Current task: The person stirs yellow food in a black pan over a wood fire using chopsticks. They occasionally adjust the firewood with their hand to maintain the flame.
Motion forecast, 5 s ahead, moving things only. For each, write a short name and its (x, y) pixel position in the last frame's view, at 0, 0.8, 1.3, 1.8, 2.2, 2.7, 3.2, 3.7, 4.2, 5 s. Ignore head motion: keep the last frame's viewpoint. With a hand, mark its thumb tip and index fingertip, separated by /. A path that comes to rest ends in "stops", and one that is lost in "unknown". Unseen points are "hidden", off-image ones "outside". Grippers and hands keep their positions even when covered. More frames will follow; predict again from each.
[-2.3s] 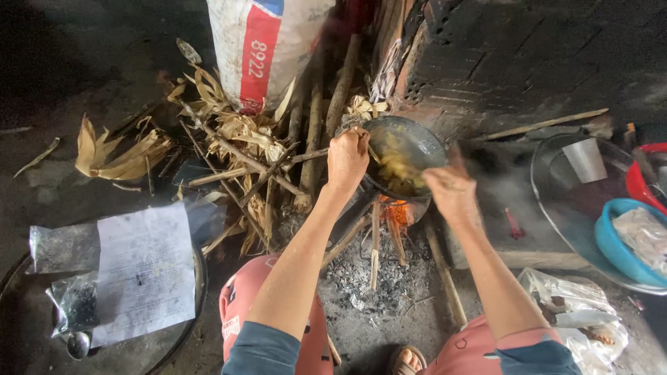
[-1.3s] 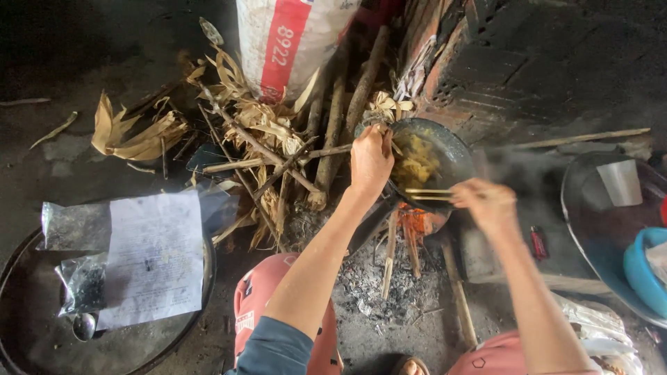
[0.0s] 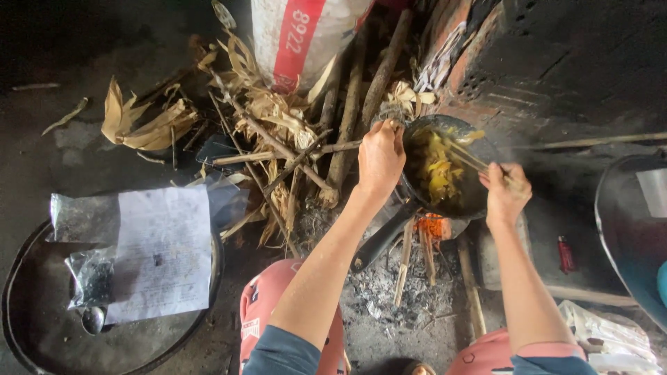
pair of long bamboo chopsticks: (479, 166) (469, 162) (469, 163) (522, 175) (515, 190) (504, 189) (485, 194) (495, 203) (509, 199) (528, 207)
pair of long bamboo chopsticks: (393, 126) (391, 126) (392, 126) (396, 127) (406, 146) (407, 147) (413, 153) (419, 158) (435, 163) (469, 167)
yellow food pieces: (440, 170) (438, 171) (437, 177) (439, 177) (441, 172) (433, 178) (441, 178) (442, 172) (461, 173) (473, 177)
left hand: (398, 131)/(396, 135) (396, 130)/(393, 133) (397, 130)/(393, 134) (398, 132)/(396, 139) (406, 142)/(411, 152) (411, 154)/(409, 157) (416, 143)/(416, 144) (413, 165)/(415, 166) (431, 165)/(438, 170) (470, 159)/(467, 164)
right hand: (490, 164)/(491, 165) (474, 158)/(475, 161) (466, 154)/(469, 157) (531, 164)/(534, 166) (531, 180)/(526, 185) (521, 174)/(514, 182) (491, 180)/(491, 186) (511, 192)/(510, 195) (523, 190)/(520, 187) (558, 192)/(530, 199)

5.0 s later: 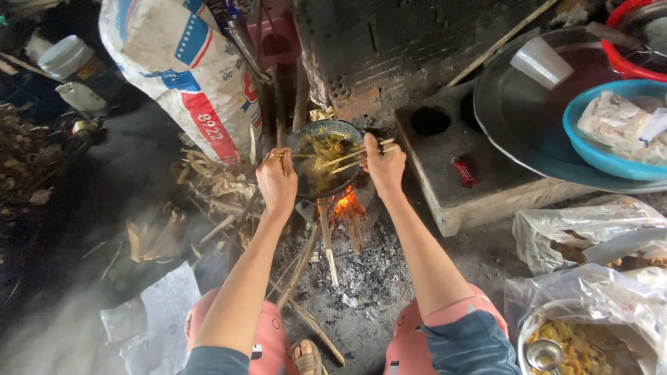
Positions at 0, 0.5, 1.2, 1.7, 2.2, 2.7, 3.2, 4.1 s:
pair of long bamboo chopsticks: (360, 156) (374, 149) (366, 153) (358, 150) (361, 144) (365, 154) (365, 158) (370, 152)
pair of long bamboo chopsticks: (292, 155) (268, 159) (262, 159) (272, 159) (278, 159) (281, 162) (285, 170) (275, 171)
left hand: (285, 151)/(291, 154) (269, 155)/(272, 166) (268, 160)/(274, 171) (267, 153)/(275, 165) (266, 158)/(273, 167) (268, 160)/(277, 161) (273, 162)/(280, 172) (261, 163)/(270, 176)
right hand: (366, 135)/(362, 149) (378, 134)/(375, 144) (369, 138)/(373, 149) (365, 134)/(361, 142) (368, 129)/(362, 135) (382, 139)/(371, 146) (367, 143)/(367, 154) (374, 133)/(374, 146)

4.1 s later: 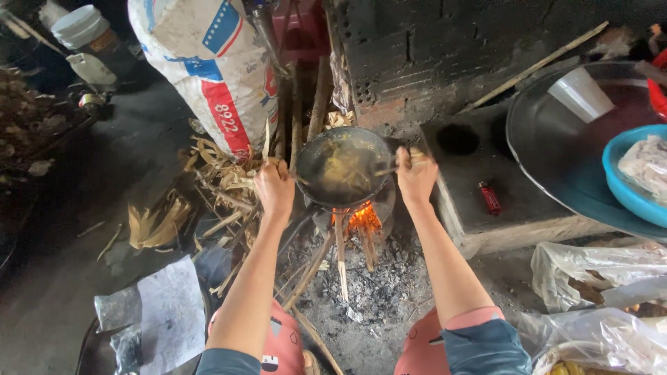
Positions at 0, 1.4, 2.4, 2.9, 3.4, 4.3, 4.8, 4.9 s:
pair of long bamboo chopsticks: (394, 168) (381, 171) (377, 157) (382, 162) (391, 170) (382, 169) stops
pair of long bamboo chopsticks: (293, 176) (307, 172) (294, 161) (291, 165) (301, 174) (289, 165) (294, 160) (294, 160)
yellow food pieces: (344, 168) (340, 173) (330, 175) (329, 183) (329, 193) (323, 195) stops
left hand: (280, 166)/(287, 180) (291, 173)/(298, 172) (275, 157)/(284, 162) (282, 159)/(292, 161) (286, 166)/(298, 176) (295, 164)/(301, 172) stops
right hand: (400, 149)/(399, 161) (394, 160)/(384, 164) (381, 144)/(377, 148) (405, 138)/(384, 148) (418, 141)/(393, 153) stops

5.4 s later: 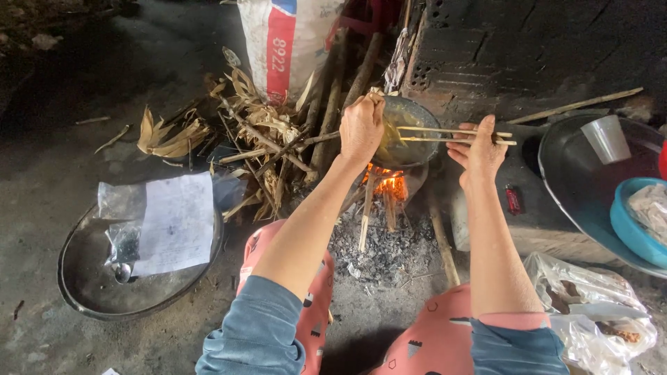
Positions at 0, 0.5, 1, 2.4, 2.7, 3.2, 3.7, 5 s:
pair of long bamboo chopsticks: (455, 135) (458, 138) (400, 144) (413, 124) (454, 141) (429, 133) (469, 147) (420, 143)
pair of long bamboo chopsticks: (376, 101) (368, 97) (346, 107) (347, 103) (353, 114) (353, 98) (349, 105) (361, 107)
left hand: (383, 104)/(381, 109) (374, 102)/(371, 108) (352, 107)/(348, 116) (347, 101)/(350, 106) (344, 113)/(353, 111) (353, 96)/(354, 106) (353, 106)/(352, 113) (365, 110)/(366, 113)
right hand: (493, 118)/(460, 127) (486, 120)/(464, 128) (399, 138)/(399, 139) (419, 116)/(416, 124) (466, 123)/(455, 133) (443, 120)/(436, 127) (489, 129)/(478, 135) (430, 130)/(426, 137)

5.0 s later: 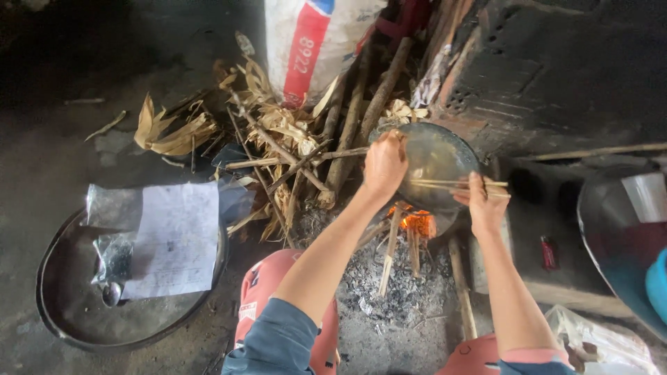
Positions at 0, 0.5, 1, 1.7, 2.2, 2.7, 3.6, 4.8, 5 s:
pair of long bamboo chopsticks: (459, 185) (512, 181) (542, 185) (636, 234) (619, 191) (599, 199) (485, 195) (497, 189) (476, 192)
pair of long bamboo chopsticks: (400, 141) (423, 151) (439, 163) (456, 142) (465, 142) (475, 136) (434, 142) (414, 160) (415, 165)
yellow food pieces: (427, 170) (444, 174) (444, 174) (444, 174) (444, 174) (444, 174) (444, 174) (440, 173) (435, 172)
left hand: (405, 144)/(404, 148) (428, 155)/(427, 161) (439, 165)/(444, 166) (466, 150)/(469, 148) (466, 153)/(470, 152) (477, 147)/(474, 146) (438, 148)/(434, 155) (417, 159)/(412, 167) (420, 165)/(415, 170)
right hand: (473, 174)/(465, 179) (537, 175)/(521, 171) (586, 179)/(557, 174) outside/(655, 222) outside/(627, 177) (656, 198)/(609, 193) (498, 180)/(489, 186) (523, 176)/(512, 177) (497, 178)/(507, 183)

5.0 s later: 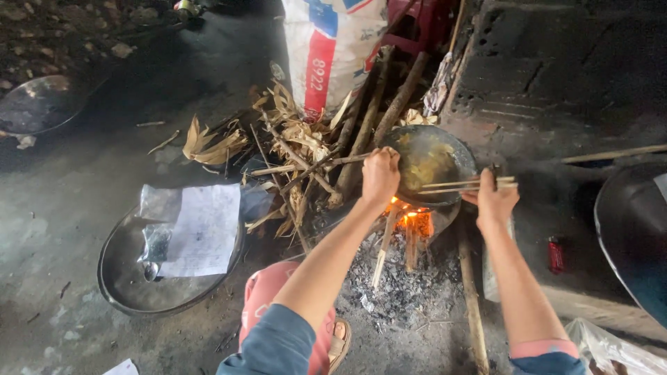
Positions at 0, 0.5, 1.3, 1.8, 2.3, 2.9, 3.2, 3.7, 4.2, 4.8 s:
pair of long bamboo chopsticks: (467, 186) (473, 169) (441, 165) (444, 153) (467, 167) (453, 154) (432, 146) (435, 167) (459, 160) (426, 151)
pair of long bamboo chopsticks: (396, 158) (380, 157) (364, 149) (343, 136) (353, 141) (352, 141) (367, 145) (367, 145) (355, 145) (347, 142)
yellow food pieces: (426, 169) (416, 159) (402, 161) (390, 168) (394, 167) (389, 160) (384, 154) (393, 152) (398, 157) (388, 158)
left hand: (399, 158)/(397, 164) (367, 155)/(376, 153) (360, 145)/(366, 149) (345, 142)/(350, 135) (349, 158)/(355, 151) (349, 154)/(356, 147) (364, 158)/(370, 146) (369, 147)/(371, 148) (349, 158)/(356, 146) (349, 144)/(352, 144)
right hand: (484, 171)/(500, 178) (495, 156)/(486, 156) (455, 151)/(446, 159) (463, 138)/(452, 145) (487, 149)/(475, 156) (474, 138)/(466, 145) (443, 129)/(436, 141) (441, 157)/(437, 162) (478, 151)/(469, 156) (436, 139)/(429, 146)

